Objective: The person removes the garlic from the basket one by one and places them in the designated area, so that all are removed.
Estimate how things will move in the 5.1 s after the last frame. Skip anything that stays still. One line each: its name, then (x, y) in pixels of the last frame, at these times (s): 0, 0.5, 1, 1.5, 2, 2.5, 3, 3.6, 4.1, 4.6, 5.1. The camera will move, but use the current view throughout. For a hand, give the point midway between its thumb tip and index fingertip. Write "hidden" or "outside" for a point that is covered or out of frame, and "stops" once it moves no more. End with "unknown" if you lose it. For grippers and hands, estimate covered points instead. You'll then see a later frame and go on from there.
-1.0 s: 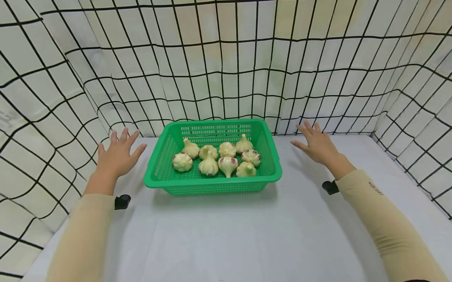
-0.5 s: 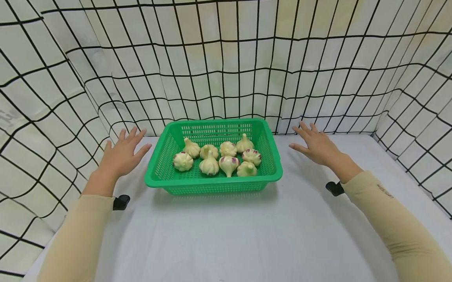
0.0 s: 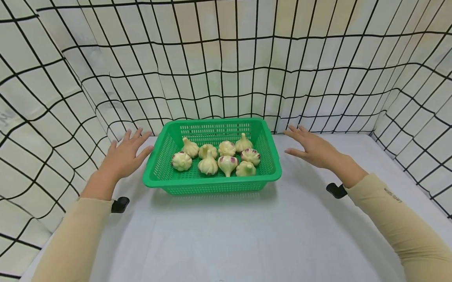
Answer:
white garlic bulb: (245, 169) (245, 169) (245, 169) (245, 169) (245, 169) (245, 169) (243, 169) (242, 169) (244, 166) (247, 161) (252, 154)
left hand: (145, 139) (150, 140) (154, 142) (155, 144) unknown
right hand: (275, 141) (265, 146) (249, 151) (239, 159) (236, 169) (233, 168) (231, 168) (233, 169) (236, 166) (239, 161) (244, 154)

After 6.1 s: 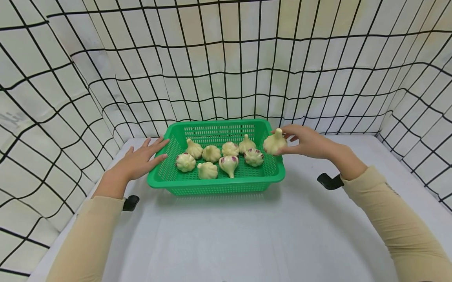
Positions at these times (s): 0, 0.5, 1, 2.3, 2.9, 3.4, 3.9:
white garlic bulb: (275, 143) (289, 140) (301, 139) (323, 142) (331, 144) (334, 146) (338, 148)
right hand: (268, 144) (280, 141) (292, 139) (313, 141) (322, 142) (325, 144) (330, 145)

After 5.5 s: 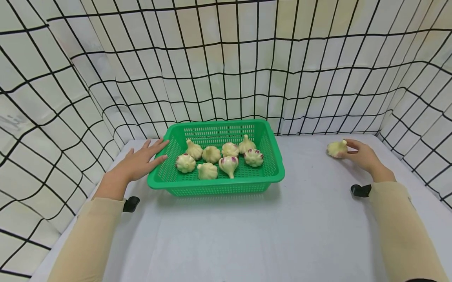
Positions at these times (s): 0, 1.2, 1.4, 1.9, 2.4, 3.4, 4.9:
right hand: (330, 146) (342, 141) (337, 139) (319, 136) (299, 132) (263, 144) (240, 151)

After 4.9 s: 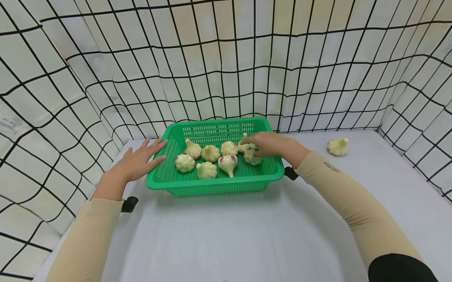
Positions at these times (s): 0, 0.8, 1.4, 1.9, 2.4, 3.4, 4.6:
purple-streaked garlic bulb: (253, 156) (251, 158) (251, 160) (252, 159) (253, 153) (269, 146) (310, 135)
right hand: (239, 149) (239, 155) (237, 161) (239, 160) (241, 156) (260, 151) (299, 139)

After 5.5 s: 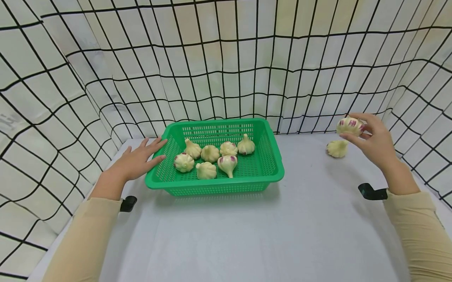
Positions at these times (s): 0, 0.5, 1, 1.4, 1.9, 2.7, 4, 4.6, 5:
purple-streaked garlic bulb: (350, 128) (360, 132) (367, 134) (371, 134) (374, 136) (366, 144) (360, 146) (361, 148) (357, 145)
right hand: (335, 126) (353, 122) (356, 126) (357, 128) (362, 128) (351, 137) (349, 142) stops

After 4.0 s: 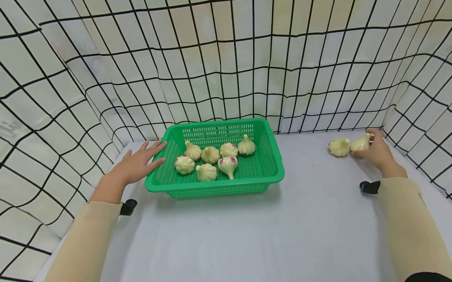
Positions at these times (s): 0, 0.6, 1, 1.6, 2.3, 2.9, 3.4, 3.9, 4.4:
right hand: (351, 141) (353, 141) (354, 141) (358, 142) (352, 134) (328, 132) (306, 133) (282, 128) (264, 130)

